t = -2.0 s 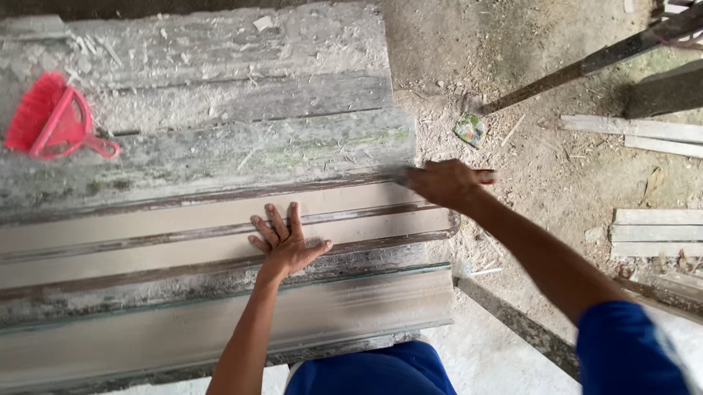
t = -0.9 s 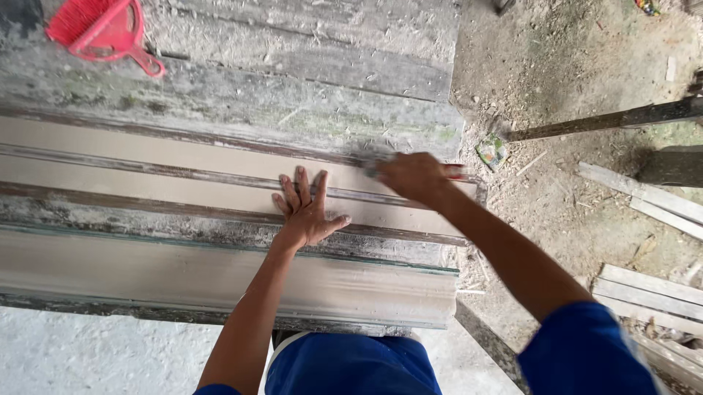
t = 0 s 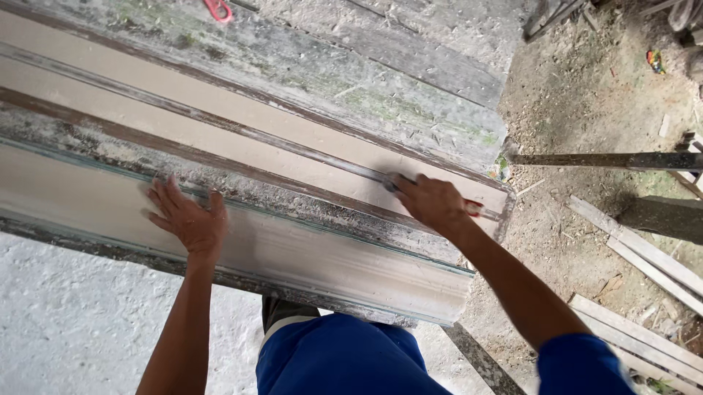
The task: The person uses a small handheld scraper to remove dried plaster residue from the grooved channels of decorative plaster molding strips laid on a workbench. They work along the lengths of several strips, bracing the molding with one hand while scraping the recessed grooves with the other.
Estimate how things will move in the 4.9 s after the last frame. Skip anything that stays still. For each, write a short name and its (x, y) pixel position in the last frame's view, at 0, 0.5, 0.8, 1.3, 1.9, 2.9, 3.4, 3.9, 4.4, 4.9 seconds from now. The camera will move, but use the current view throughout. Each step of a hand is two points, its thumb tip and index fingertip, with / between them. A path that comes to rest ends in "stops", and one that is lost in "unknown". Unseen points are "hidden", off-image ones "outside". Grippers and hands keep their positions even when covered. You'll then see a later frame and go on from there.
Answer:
red-handled metal scraper: (433, 195) (406, 176) (457, 196) (424, 187) (366, 172) (263, 139) (216, 124) (185, 110) (145, 103) (110, 98)
left hand: (216, 188)/(172, 175) (226, 191)/(182, 177) (226, 190)/(184, 177) (238, 194)/(198, 179) (124, 148)/(78, 118) (69, 132)/(31, 98) outside outside outside outside
right hand: (406, 199)/(406, 182) (375, 184)/(373, 165) (405, 196)/(403, 175) (375, 189)/(370, 170) (321, 170)/(325, 146) (221, 138)/(231, 117) (177, 122)/(191, 102) (146, 113)/(154, 92) (110, 103)/(128, 81) (76, 95)/(99, 78)

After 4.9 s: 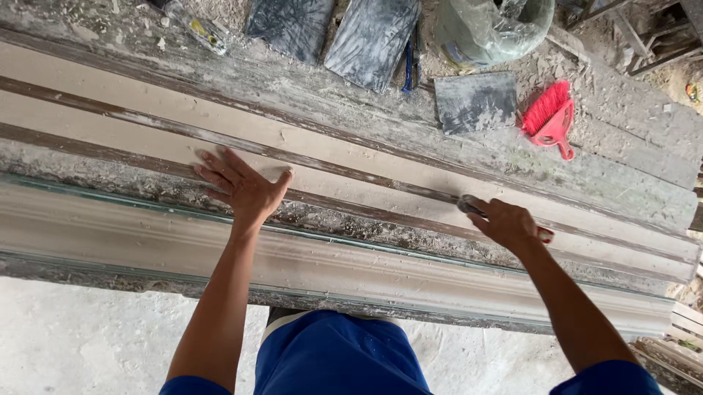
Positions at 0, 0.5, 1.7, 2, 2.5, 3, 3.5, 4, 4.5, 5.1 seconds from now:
red-handled metal scraper: (505, 219) (471, 208) (320, 167) (308, 167) (271, 154) (271, 170) (258, 164) (122, 122) (74, 113) (81, 122)
left hand: (287, 171)/(217, 148) (291, 180)/(215, 151) (155, 135)/(67, 88) (147, 148)/(70, 94) (159, 158)/(84, 98) (69, 125)/outside (14, 116)/outside (10, 123)/outside outside outside
right hand: (458, 213)/(457, 195) (425, 206)/(421, 184) (289, 174)/(293, 159) (268, 170)/(269, 154) (229, 158)/(236, 138) (225, 162)/(238, 144) (210, 158)/(219, 139) (70, 121)/(73, 95) (26, 112)/(49, 93) (28, 111)/(58, 101)

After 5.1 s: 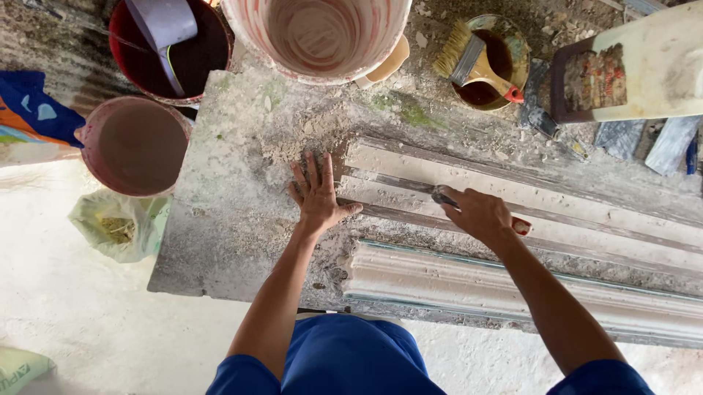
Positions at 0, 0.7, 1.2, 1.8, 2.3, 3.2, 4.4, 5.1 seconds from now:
red-handled metal scraper: (480, 212) (397, 187) (386, 188) (477, 226) (455, 302) (238, 304) (225, 359) (316, 339)
left hand: (363, 209)/(324, 152) (361, 209)/(325, 151) (358, 207)/(322, 151) (354, 209)/(348, 171) (233, 240)/(229, 241) (69, 63)/(39, 17) (102, 72)/(89, 68) (318, 297)/(325, 284)
right hand: (436, 204)/(436, 191) (379, 194)/(371, 177) (363, 188)/(365, 175) (443, 208)/(447, 198) (450, 284)/(451, 266) (231, 292)/(241, 282) (237, 332)/(240, 334) (323, 321)/(325, 321)

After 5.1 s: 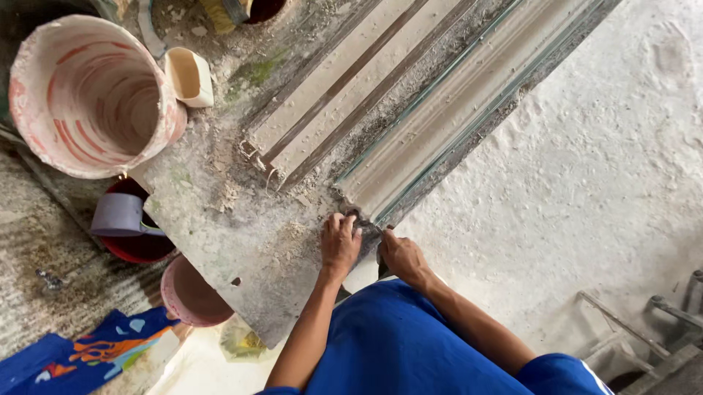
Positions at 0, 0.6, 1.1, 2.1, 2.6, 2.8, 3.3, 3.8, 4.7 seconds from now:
red-handled metal scraper: (394, 255) (392, 250) (394, 237) (392, 245) (386, 235) (395, 239) (385, 239) stops
left hand: (359, 230)/(353, 218) (363, 228)/(360, 227) (369, 221)/(365, 217) (366, 226)/(363, 225) (363, 226)/(361, 223) (362, 228)/(362, 222) (364, 189)/(367, 192) (366, 191)/(369, 194) (372, 196)/(369, 198)
right hand: (383, 239)/(387, 238) (377, 237)/(384, 237) (384, 230)/(387, 228) (378, 229)/(384, 234) (374, 224)/(380, 224) (381, 225)/(386, 225) (370, 223)/(377, 225) (368, 220)/(374, 221) (370, 222)/(374, 216)

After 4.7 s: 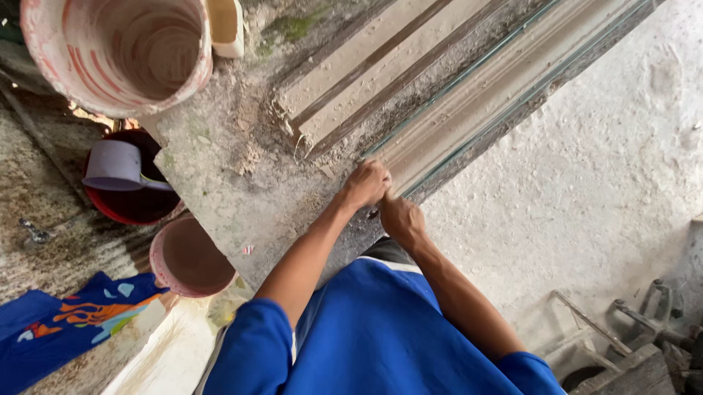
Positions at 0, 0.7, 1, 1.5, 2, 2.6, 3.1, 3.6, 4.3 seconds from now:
red-handled metal scraper: (398, 219) (403, 227) (403, 214) (399, 214) (397, 201) (396, 200) (401, 214) (395, 200) (397, 206)
left hand: (389, 181)/(385, 182) (383, 206)/(384, 201) (382, 207)/(383, 201) (380, 205)/(380, 201) (374, 186)/(366, 183) (374, 180)/(367, 169) (381, 175)/(370, 174) (374, 177)/(368, 175) (373, 182)/(371, 178)
right hand: (385, 206)/(389, 201) (388, 196)/(395, 201) (386, 187)/(392, 193) (380, 188)/(386, 190) (383, 191)/(388, 189) (383, 190)/(386, 188) (380, 185)/(387, 189) (380, 189)/(384, 187) (376, 182)/(386, 188)

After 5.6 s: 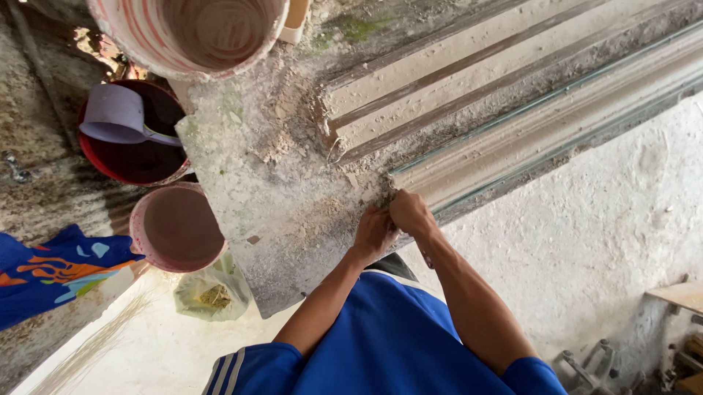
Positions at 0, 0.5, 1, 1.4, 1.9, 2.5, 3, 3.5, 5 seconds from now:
red-handled metal scraper: (411, 225) (407, 228) (439, 261) (412, 276) (389, 272) (352, 244) (335, 240) (335, 253) (383, 250)
left hand: (399, 222)/(398, 224) (384, 182)/(385, 180) (402, 226)/(388, 186) (371, 187)/(379, 169) (364, 191)/(369, 180) (357, 206)/(366, 192) (319, 210)/(328, 196) (315, 213)/(322, 200) (364, 233)/(360, 230)
right hand: (394, 201)/(397, 205) (387, 193)/(394, 193) (425, 233)/(430, 214) (396, 263)/(394, 243) (373, 254)/(375, 231) (343, 239)/(345, 218) (327, 236)/(329, 219) (319, 256)/(322, 229) (398, 222)/(391, 223)

